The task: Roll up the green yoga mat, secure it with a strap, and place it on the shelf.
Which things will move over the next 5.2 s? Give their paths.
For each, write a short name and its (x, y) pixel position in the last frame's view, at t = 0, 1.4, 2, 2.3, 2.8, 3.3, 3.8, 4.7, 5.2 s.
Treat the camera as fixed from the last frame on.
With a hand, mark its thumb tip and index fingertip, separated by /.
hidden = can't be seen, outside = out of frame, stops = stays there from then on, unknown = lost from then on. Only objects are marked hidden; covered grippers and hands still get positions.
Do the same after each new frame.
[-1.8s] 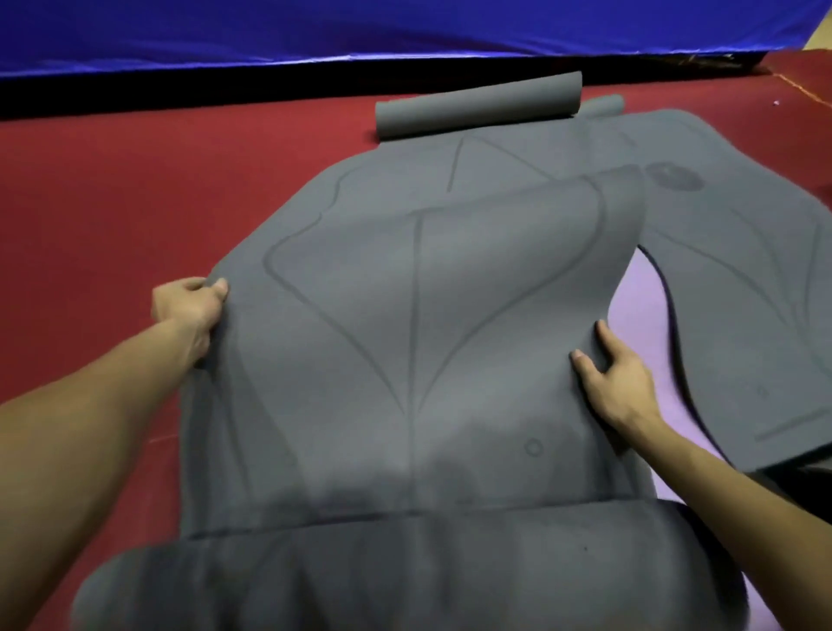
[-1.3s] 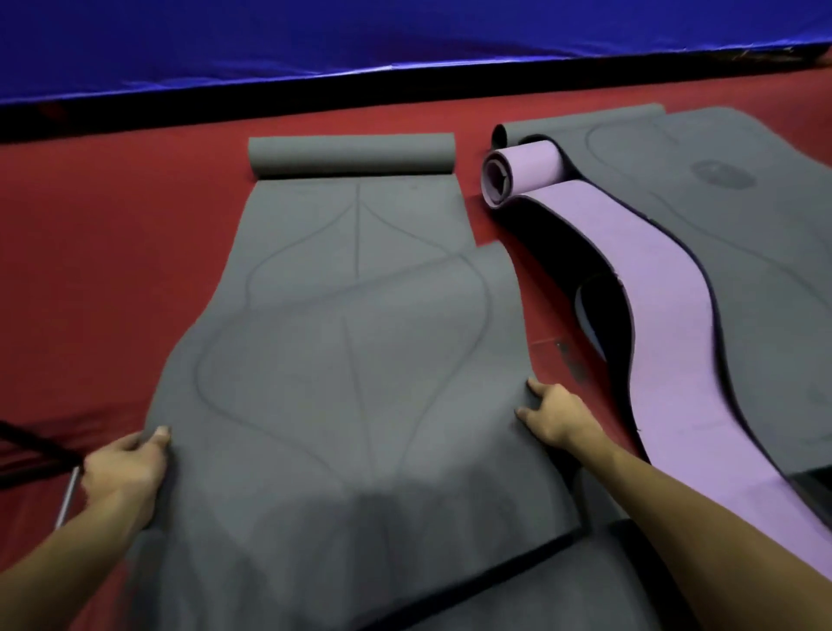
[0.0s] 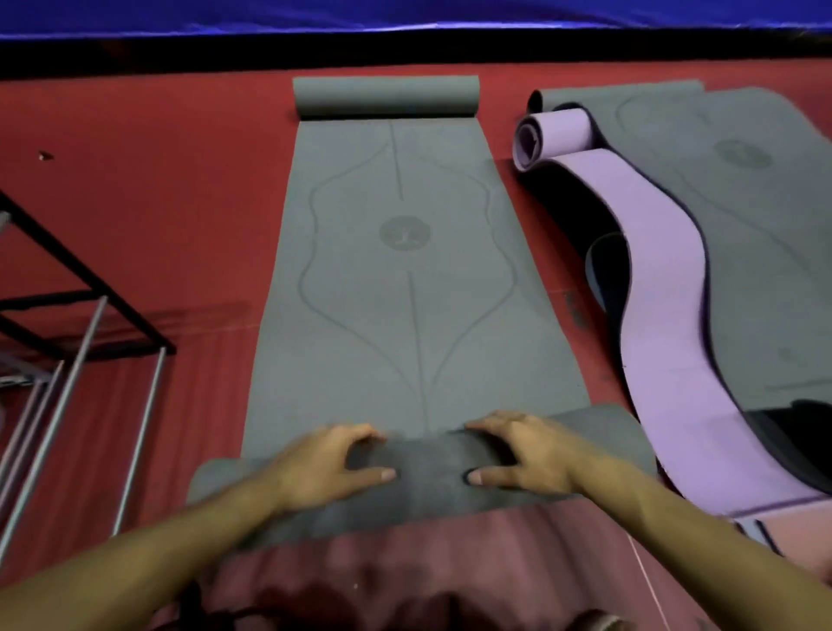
gray-green yoga mat: (413, 306) (420, 394) (421, 400) (420, 397) (420, 399) (421, 399) (421, 397) (417, 376) (416, 365)
left hand: (394, 474)/(384, 444) (369, 600)/(367, 570) (372, 600)/(352, 598) (367, 581)/(342, 594) (357, 589)/(329, 578) (352, 579)/(338, 580) (357, 618)/(339, 576) (354, 584)/(346, 532) (351, 541)/(343, 506)
right hand: (468, 475)/(469, 423) (530, 591)/(537, 556) (531, 587)/(532, 577) (533, 565)/(516, 556) (534, 567)/(532, 557) (529, 556)/(524, 552) (533, 592)/(525, 539) (525, 522)/(527, 512) (526, 528)/(532, 500)

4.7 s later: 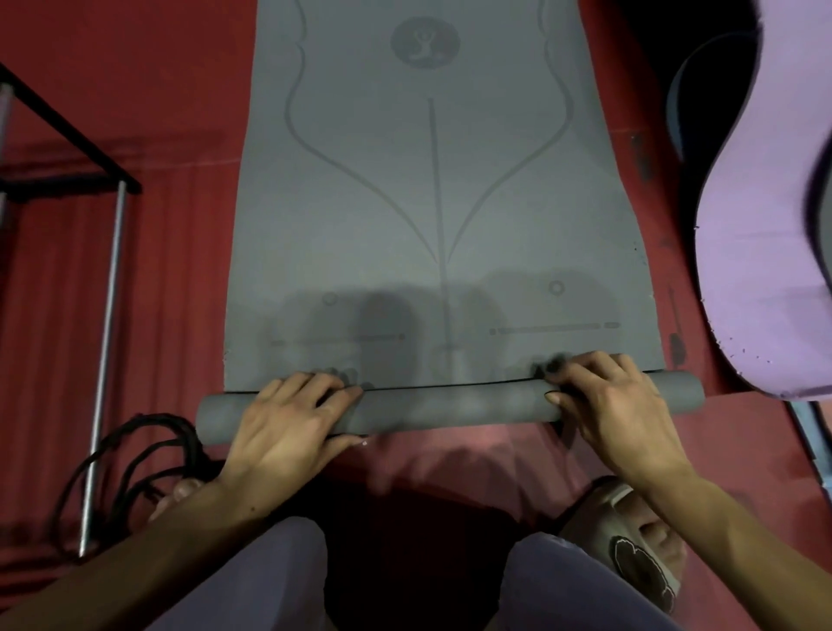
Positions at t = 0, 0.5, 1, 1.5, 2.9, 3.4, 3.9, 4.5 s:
gray-green yoga mat: (438, 221) (439, 204) (429, 220) (431, 217) (428, 198) (425, 188) (425, 183) (424, 180)
left hand: (362, 440)/(353, 391) (357, 399)/(347, 365) (341, 425)/(340, 390) (349, 409)/(355, 383) (352, 375)/(329, 342) (352, 351)/(334, 327) (354, 357)/(331, 337) (347, 372)/(335, 317)
right hand: (554, 391)/(556, 381) (558, 396)/(566, 369) (545, 431)/(533, 397) (545, 405)/(545, 397) (533, 364)/(544, 353) (526, 368)/(539, 343) (527, 346)/(542, 342) (500, 372)/(535, 315)

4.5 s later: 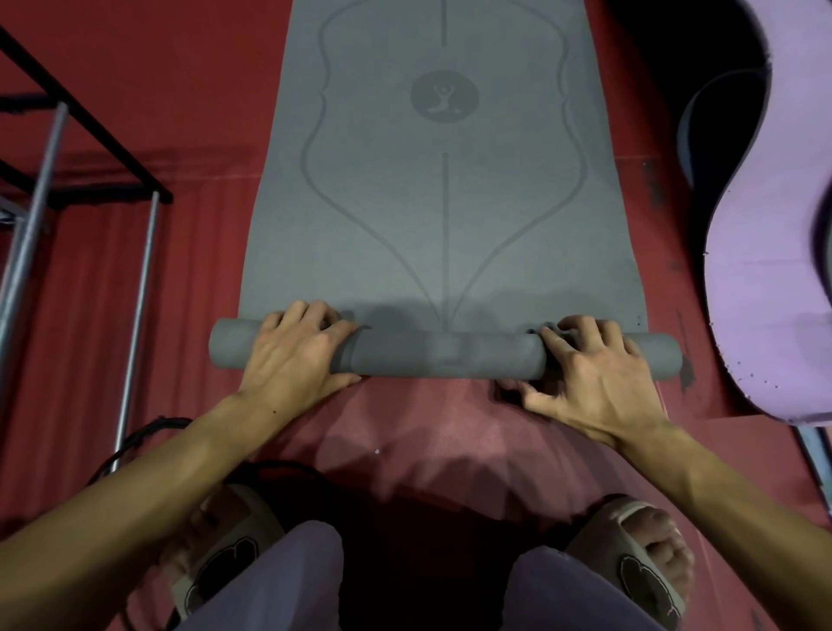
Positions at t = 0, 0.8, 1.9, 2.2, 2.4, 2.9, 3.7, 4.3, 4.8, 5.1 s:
gray-green yoga mat: (446, 202) (446, 221) (444, 225) (445, 222) (445, 219) (444, 212) (444, 206) (444, 197) (440, 233) (441, 230)
left hand: (364, 383)/(354, 328) (359, 403)/(342, 377) (359, 365)/(368, 361) (363, 372)/(363, 344) (369, 380)/(361, 346) (369, 353)/(353, 334) (371, 370)/(339, 320) (365, 354)/(345, 304) (349, 413)/(354, 365) (349, 399)/(350, 356)
right hand: (513, 388)/(548, 333) (547, 402)/(547, 371) (528, 411)/(535, 366) (527, 384)/(542, 355) (529, 375)/(537, 349) (523, 377)/(545, 339) (529, 377)/(552, 336) (535, 355)/(561, 317) (544, 421)/(542, 378) (536, 413)/(538, 370)

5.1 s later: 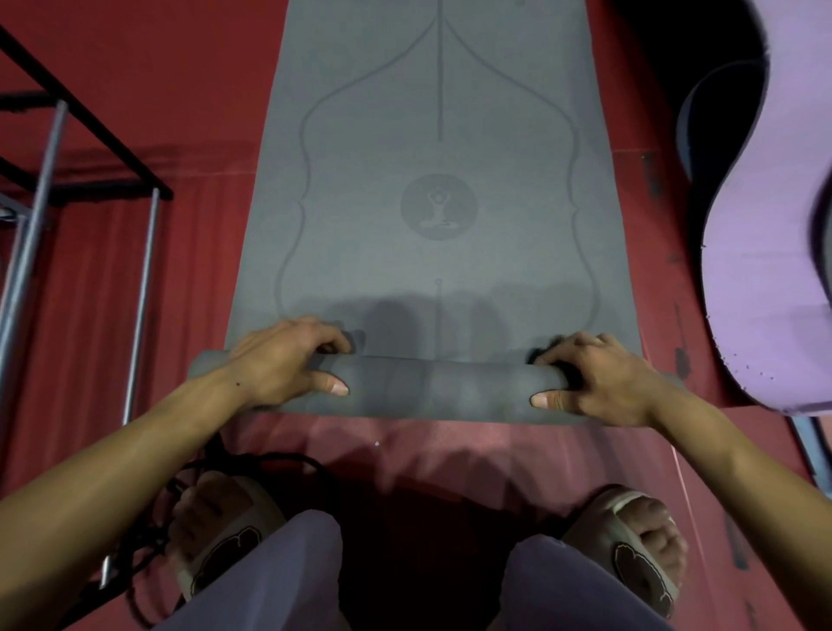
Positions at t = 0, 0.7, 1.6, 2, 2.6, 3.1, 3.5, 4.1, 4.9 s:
gray-green yoga mat: (438, 225) (439, 218) (438, 210) (437, 205) (438, 201) (439, 197) (439, 216) (440, 224) (440, 207)
left hand: (348, 392)/(349, 350) (364, 352)/(351, 341) (380, 358)/(346, 317) (380, 331)/(348, 299) (387, 330)/(353, 301) (367, 343)/(351, 280) (363, 379)/(368, 317) (362, 359)/(366, 320) (391, 374)/(381, 318)
right hand: (532, 405)/(535, 363) (535, 363)/(538, 353) (513, 361)/(529, 319) (517, 334)/(541, 314) (526, 345)/(545, 308) (517, 346)/(542, 296) (528, 391)/(523, 333) (534, 374)/(536, 335) (515, 370)/(533, 331)

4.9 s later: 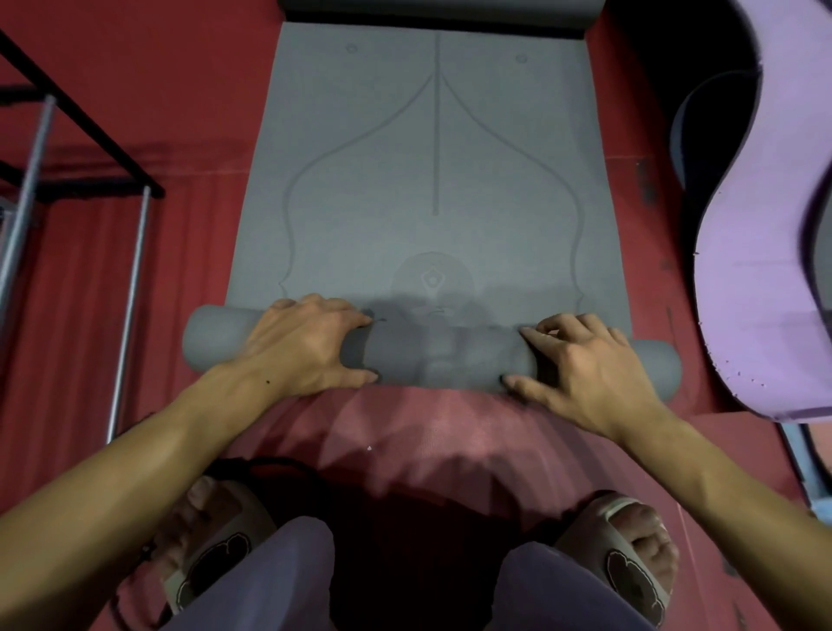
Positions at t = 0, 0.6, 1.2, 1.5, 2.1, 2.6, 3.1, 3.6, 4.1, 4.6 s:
gray-green yoga mat: (435, 211) (435, 200) (436, 192) (437, 190) (436, 182) (436, 209) (435, 203) (436, 192) (435, 187) (435, 184)
left hand: (384, 378)/(375, 321) (385, 342)/(361, 295) (388, 331)/(359, 281) (382, 330)/(353, 270) (345, 330)/(345, 255) (348, 384)/(358, 311) (346, 350)/(347, 299) (349, 295)/(357, 284) (369, 331)/(339, 275) (352, 325)/(333, 268)
right hand: (509, 375)/(527, 336) (507, 359)/(532, 314) (510, 313)/(535, 291) (518, 303)/(548, 299) (518, 345)/(535, 280) (530, 405)/(521, 343) (534, 375)/(539, 321) (538, 316)/(540, 310) (513, 348)/(540, 297) (516, 319)/(540, 285)

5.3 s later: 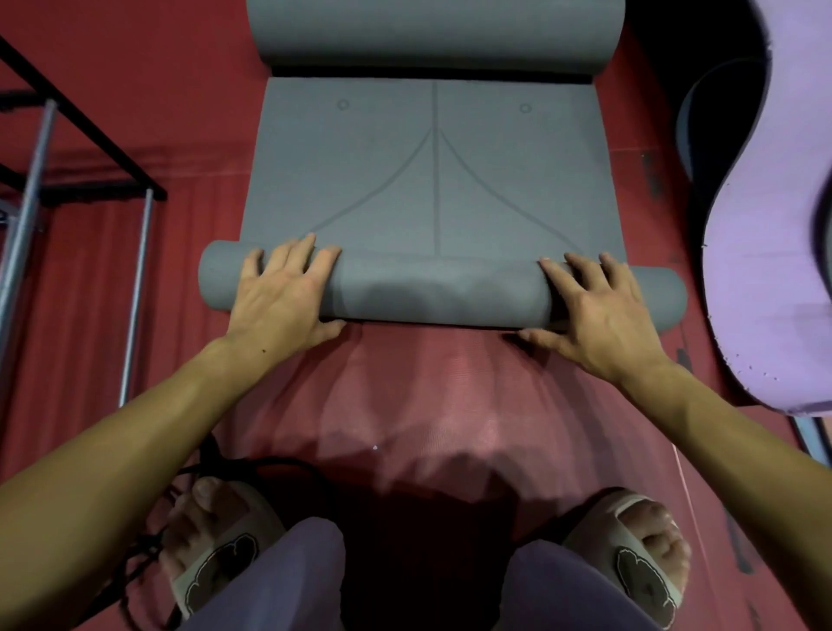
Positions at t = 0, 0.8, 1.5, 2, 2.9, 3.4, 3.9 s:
gray-green yoga mat: (437, 172) (432, 235) (433, 226) (432, 213) (431, 202) (432, 196) (431, 187)
left hand: (346, 328)/(331, 250) (322, 396)/(344, 320) (328, 356)/(346, 294) (330, 306)/(343, 276) (385, 286)/(338, 270) (386, 318)/(344, 252) (369, 320)/(339, 241)
right hand: (516, 330)/(550, 263) (549, 417)/(525, 331) (554, 377)/(549, 307) (552, 323)/(555, 294) (525, 308)/(552, 269) (524, 276)/(548, 260) (530, 327)/(567, 245)

